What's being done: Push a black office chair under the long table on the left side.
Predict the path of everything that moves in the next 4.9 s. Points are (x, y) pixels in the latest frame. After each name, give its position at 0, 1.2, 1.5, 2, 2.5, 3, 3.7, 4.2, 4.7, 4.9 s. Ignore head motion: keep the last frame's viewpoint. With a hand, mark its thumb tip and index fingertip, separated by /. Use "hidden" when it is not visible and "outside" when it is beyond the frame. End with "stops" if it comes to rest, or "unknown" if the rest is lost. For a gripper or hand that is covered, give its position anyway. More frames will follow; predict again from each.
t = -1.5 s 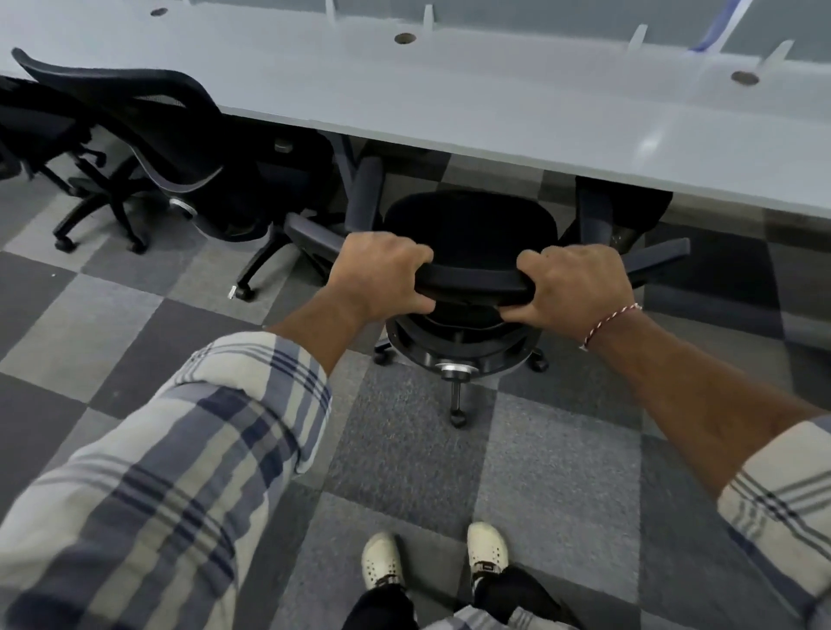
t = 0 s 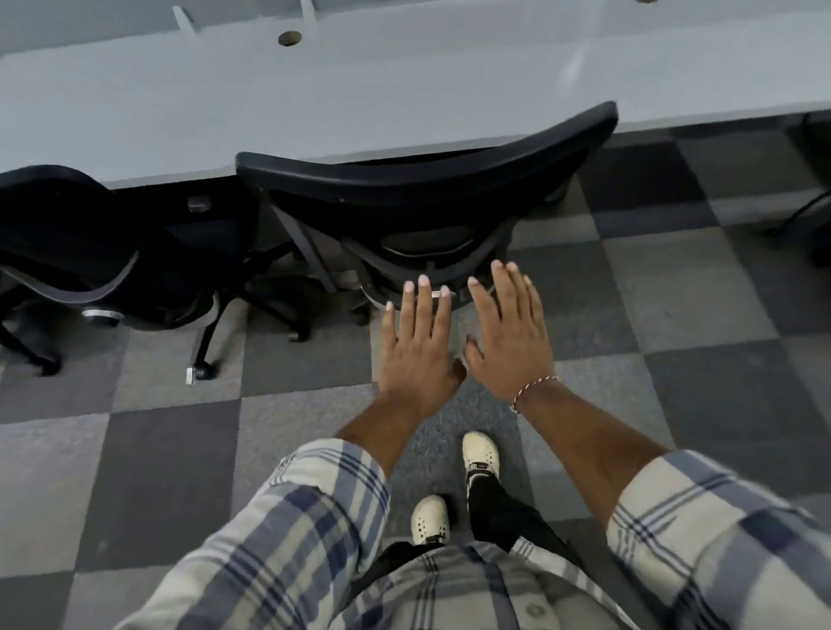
left hand: (467, 352)/(439, 288) (765, 418)/(802, 368) outside outside outside outside outside outside outside outside
right hand: (474, 341)/(478, 278) (769, 421)/(822, 374) outside outside outside outside outside outside outside outside

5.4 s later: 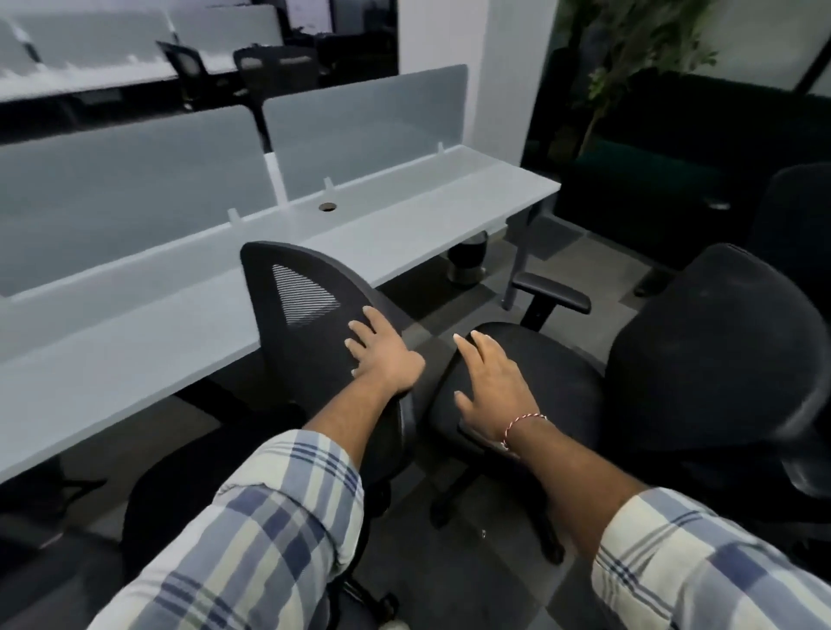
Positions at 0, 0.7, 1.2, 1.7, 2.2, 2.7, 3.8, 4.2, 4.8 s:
black mesh-back office chair: (312, 390) (288, 504) (271, 531) outside outside outside hidden hidden hidden
left hand: (404, 361)/(363, 309) (355, 586)/(319, 513) outside outside outside unknown
right hand: (458, 390)/(461, 333) (376, 511)/(365, 463) outside outside outside unknown

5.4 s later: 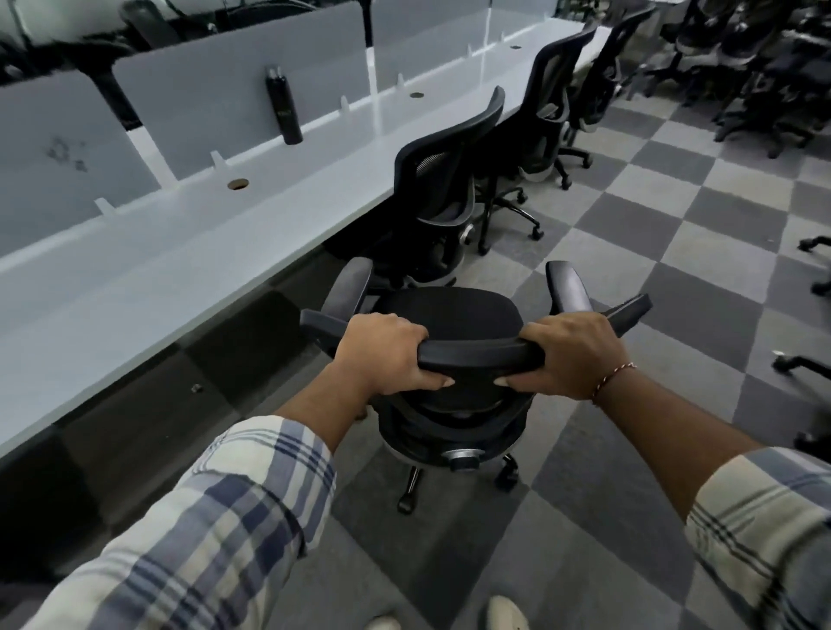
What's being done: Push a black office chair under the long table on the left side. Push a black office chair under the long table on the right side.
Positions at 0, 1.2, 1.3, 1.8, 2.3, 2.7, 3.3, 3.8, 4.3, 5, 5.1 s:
black mesh-back office chair: (454, 364) (412, 488) (406, 492) (355, 456) (286, 426) (247, 414) (218, 403) (188, 398) stops
left hand: (455, 377)/(414, 356) outside outside outside (256, 469)/(191, 486) (137, 404)/(89, 411) (61, 372)/(14, 388) (100, 392)/outside (201, 581)/(119, 595) outside outside
right hand: (500, 374)/(530, 348) outside/(604, 627) outside (442, 572)/(459, 482) (298, 423)/(312, 367) (189, 369)/(210, 322) (117, 341)/(145, 301) (150, 379)/(111, 315) (235, 539)/(148, 532) outside outside

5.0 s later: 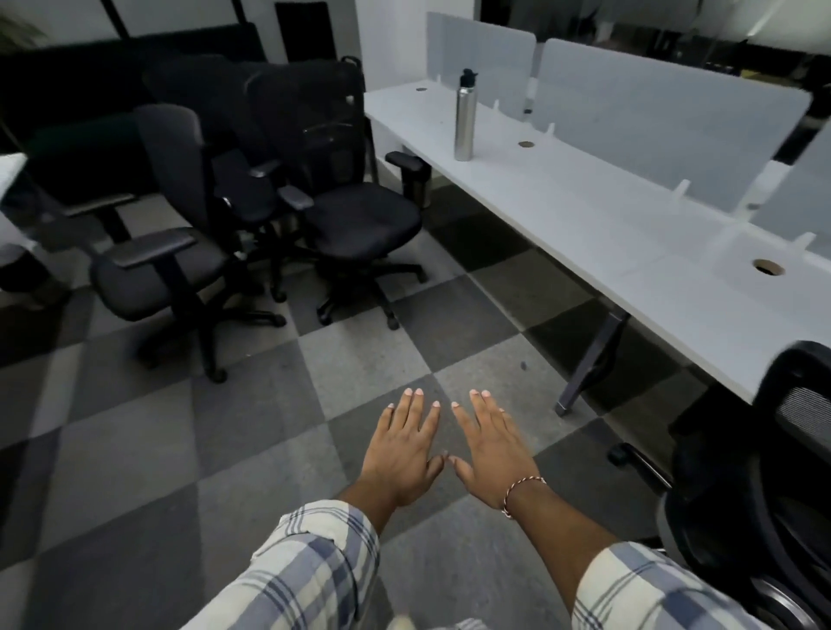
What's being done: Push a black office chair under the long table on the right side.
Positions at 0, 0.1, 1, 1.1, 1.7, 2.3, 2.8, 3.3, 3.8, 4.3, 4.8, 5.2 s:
black office chair with padded armrests: (175, 240) (175, 240) (175, 240) (175, 240) (175, 240) (175, 240) (175, 240) (174, 235) (187, 241) (176, 253) (170, 258) (176, 273)
left hand: (447, 447)/(435, 396) (422, 424)/(408, 379) (343, 258)/(321, 238) (334, 248)/(313, 230) (261, 188)/(245, 174) (232, 153)/(215, 136) (210, 128)/(188, 111) (205, 131)/(189, 130) (182, 157)/(189, 154) (167, 164)/(159, 162) (143, 175)/(137, 174) (155, 185)/(147, 182)
right hand: (448, 449)/(458, 393) (427, 428)/(433, 374) (345, 261)/(339, 229) (337, 251)/(329, 220) (265, 193)/(255, 167) (234, 156)/(221, 133) (218, 135)/(209, 114) (211, 133)/(200, 112) (203, 140)/(184, 125) (178, 166)/(166, 159) (158, 169)/(152, 162) (168, 176)/(161, 170)

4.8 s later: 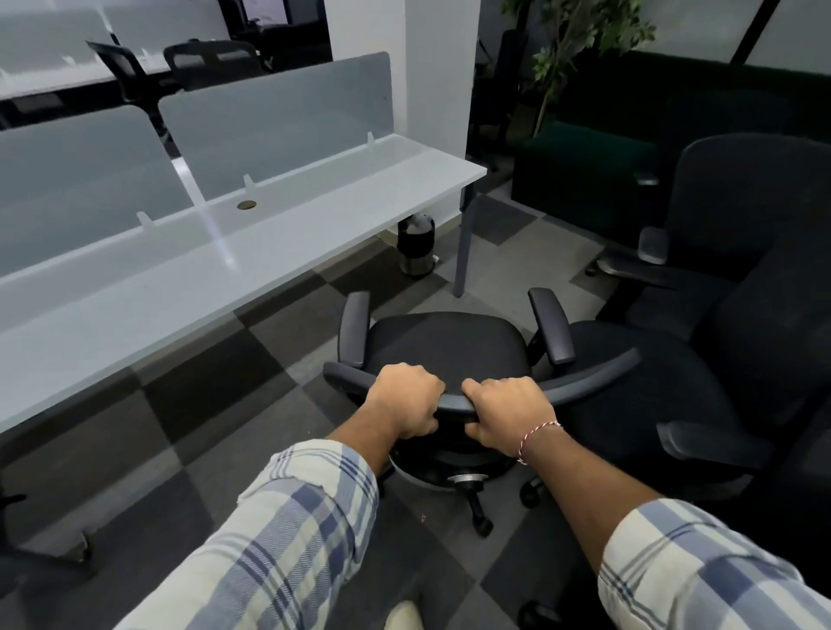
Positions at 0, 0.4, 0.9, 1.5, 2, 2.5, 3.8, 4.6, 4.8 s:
black office chair with padded armrests: (452, 390) (432, 420) (373, 497) (282, 629) outside outside outside outside outside
left hand: (433, 411)/(430, 398) (404, 476)/(396, 462) outside outside outside unknown
right hand: (465, 418)/(473, 395) (439, 481)/(445, 454) outside outside outside outside unknown

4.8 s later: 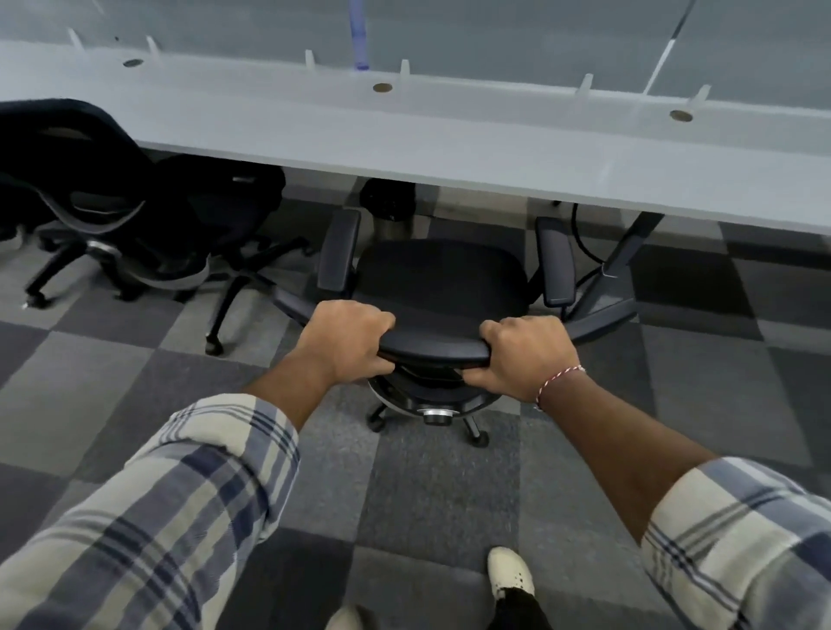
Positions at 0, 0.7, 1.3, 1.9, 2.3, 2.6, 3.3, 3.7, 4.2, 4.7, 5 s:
black office chair with padded armrests: (441, 335) (421, 375) (446, 324) (492, 264) (484, 246) (468, 243) (462, 228) (462, 228) (462, 228) (462, 228) hidden
left hand: (395, 352)/(378, 337) (307, 410)/(293, 378) (379, 310)/(365, 283) (481, 203)/(464, 182) (471, 172)/(458, 159) (441, 166)/(429, 146) (443, 282)/(459, 231) (523, 377)/(562, 332) (714, 474)/(788, 440) outside outside
right hand: (459, 370)/(494, 348) (348, 429)/(398, 414) (408, 323)/(450, 313) (508, 207)/(536, 198) (500, 175)/(527, 165) (470, 178)/(503, 149) (446, 285)/(472, 237) (528, 377)/(579, 340) (727, 485)/(820, 468) outside outside

